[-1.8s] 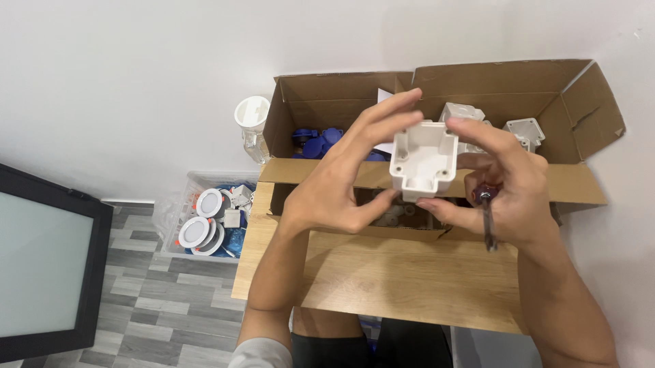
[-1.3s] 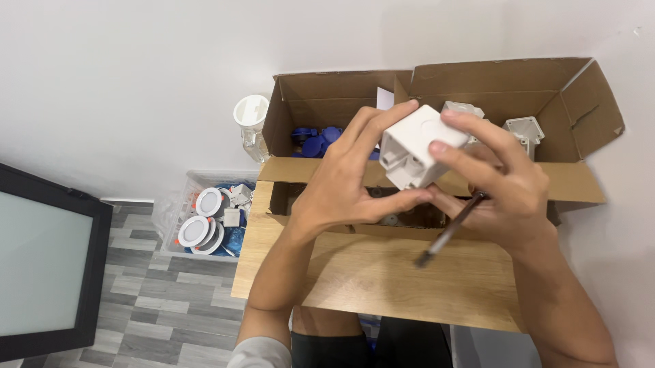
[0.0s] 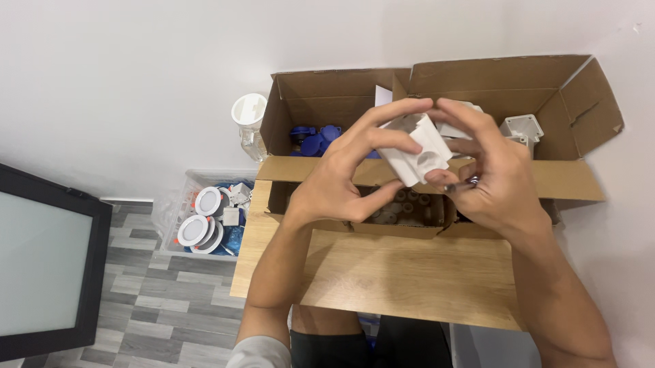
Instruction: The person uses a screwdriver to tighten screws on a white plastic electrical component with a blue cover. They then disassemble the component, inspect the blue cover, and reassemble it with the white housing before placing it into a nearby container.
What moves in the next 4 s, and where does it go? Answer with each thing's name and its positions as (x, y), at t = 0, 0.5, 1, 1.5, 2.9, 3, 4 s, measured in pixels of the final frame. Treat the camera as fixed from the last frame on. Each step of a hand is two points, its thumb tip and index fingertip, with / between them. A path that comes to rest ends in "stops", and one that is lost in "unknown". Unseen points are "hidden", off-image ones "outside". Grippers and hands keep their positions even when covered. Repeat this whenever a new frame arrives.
white square plastic housing: (417, 149) (426, 151) (417, 144) (459, 97) hidden hidden hidden
orange-handled screwdriver: (466, 184) (502, 191) (522, 169) (508, 144) (405, 255) (410, 263) (467, 283)
left hand: (403, 176)/(417, 151) (411, 178)/(425, 115) (410, 163)/(423, 159) (397, 153)/(408, 149) (213, 178)/(203, 173) (228, 195)/(217, 190) (238, 226)/(223, 210)
right hand: (427, 168)/(444, 105) (430, 185)/(470, 116) (460, 163)/(461, 103) (460, 128)/(489, 79) (394, 257)/(370, 248) (409, 264)/(376, 256) (458, 293)/(448, 273)

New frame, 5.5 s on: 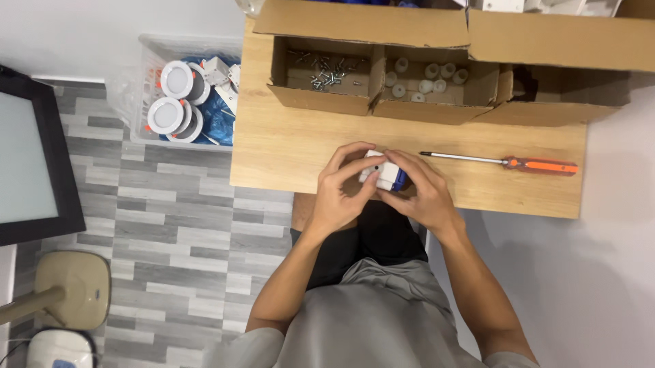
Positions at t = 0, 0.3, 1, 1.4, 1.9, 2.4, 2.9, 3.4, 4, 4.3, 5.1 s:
orange-handled screwdriver: (504, 162) (504, 162) (504, 162) (504, 162) (504, 162) (504, 162) (504, 162) (504, 162) (504, 162) (504, 162) (492, 222)
white electrical component with blue cover: (383, 173) (385, 171) (391, 170) (395, 169) (390, 167) (389, 175) (390, 173) (385, 171) (388, 169) (394, 166) (386, 171)
white plastic cap nut: (375, 168) (371, 172) (367, 176) hidden hidden hidden hidden hidden hidden (409, 95) (409, 95)
left hand: (378, 173)/(385, 157) (387, 173)/(381, 160) (392, 167)/(400, 157) (404, 178)/(405, 160) (389, 170)/(383, 158) (390, 174)/(401, 167) (389, 173)/(384, 160) (427, 78)/(435, 74) (428, 117)/(424, 107) (402, 189)/(398, 161) (402, 187)/(404, 169)
right hand: (374, 187)/(387, 152) (376, 184)/(389, 151) (383, 180)/(393, 148) (385, 179)/(396, 149) (375, 180)/(391, 148) (376, 180)/(392, 152) (377, 181)/(392, 153) (375, 187)/(394, 151) (383, 203)/(407, 151) (524, 175)/(542, 148) (533, 235)/(539, 225)

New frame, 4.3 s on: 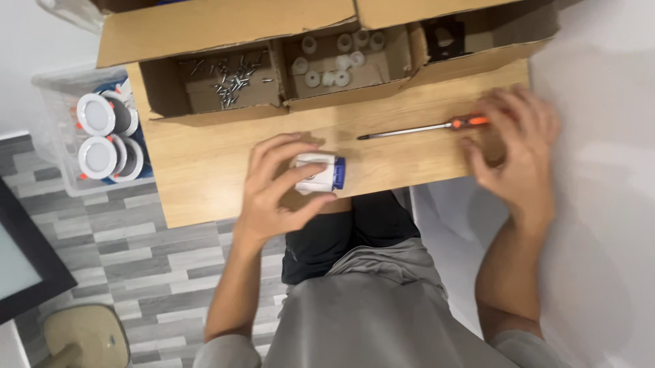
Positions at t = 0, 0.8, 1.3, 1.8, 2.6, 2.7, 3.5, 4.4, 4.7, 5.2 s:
orange-handled screwdriver: (448, 125) (451, 191) (439, 190) (439, 192) (433, 194) stops
left hand: (337, 194)/(322, 168) (339, 189)/(334, 172) (332, 190)/(334, 172) (330, 192)/(334, 171) (332, 191)/(336, 169) stops
right hand: (469, 139)/(480, 105) (493, 196)/(498, 184) (482, 196)/(486, 182) (484, 197)/(484, 182) (473, 184)/(460, 185) (466, 190)/(462, 184) (460, 196)/(465, 181) (461, 202)/(473, 180) (465, 189)/(467, 178) (470, 179)/(464, 180)

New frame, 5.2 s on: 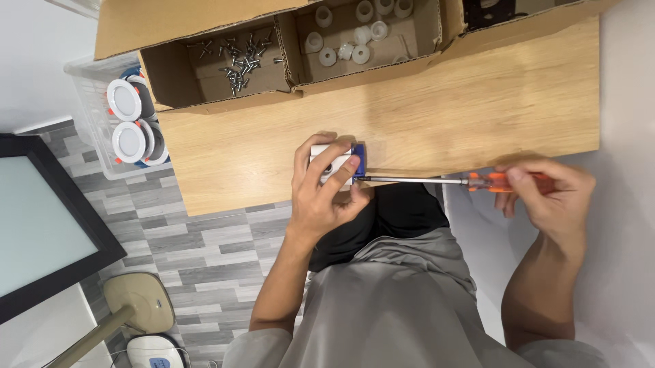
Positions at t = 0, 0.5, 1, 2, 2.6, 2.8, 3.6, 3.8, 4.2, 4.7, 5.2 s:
orange-handled screwdriver: (464, 181) (465, 178) (470, 179) (475, 180) (494, 187) (504, 179) (501, 167) (498, 165) (493, 167) (484, 176) (479, 181)
small metal screw: (357, 178) (358, 179) (359, 179) (363, 179) (372, 180) (366, 175) (258, 58) stops
left hand: (354, 175)/(356, 160) (353, 176)/(357, 162) (355, 176)/(356, 162) (358, 175)/(360, 163) (367, 176)/(365, 171) (349, 180)/(355, 170) (362, 200)/(336, 138) (363, 193)/(342, 147) (346, 170)/(342, 160) (346, 177)/(355, 153) (345, 177)/(357, 152)
right hand: (511, 168)/(504, 169) (523, 179)/(501, 156) (507, 196)/(521, 186) (540, 176)/(520, 155) (533, 202)/(544, 189) (547, 195)/(553, 179) (566, 175)/(571, 157) (575, 166)/(568, 154) (566, 173)/(563, 159) (549, 182)/(549, 169) (547, 182)/(532, 172)

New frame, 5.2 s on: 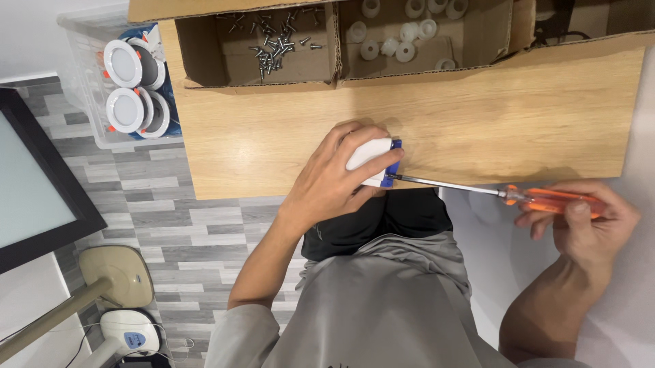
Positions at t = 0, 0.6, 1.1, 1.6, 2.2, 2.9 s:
left hand: (374, 175)/(395, 153) (376, 174)/(397, 153) (376, 175)/(398, 152) (381, 180)/(399, 153) (379, 180)/(398, 152) (395, 186)/(398, 153)
right hand: (576, 203)/(556, 190) (538, 210)/(539, 185) (560, 183)/(531, 193) (533, 224)/(566, 183) (528, 213)/(557, 200) (528, 217)/(548, 213)

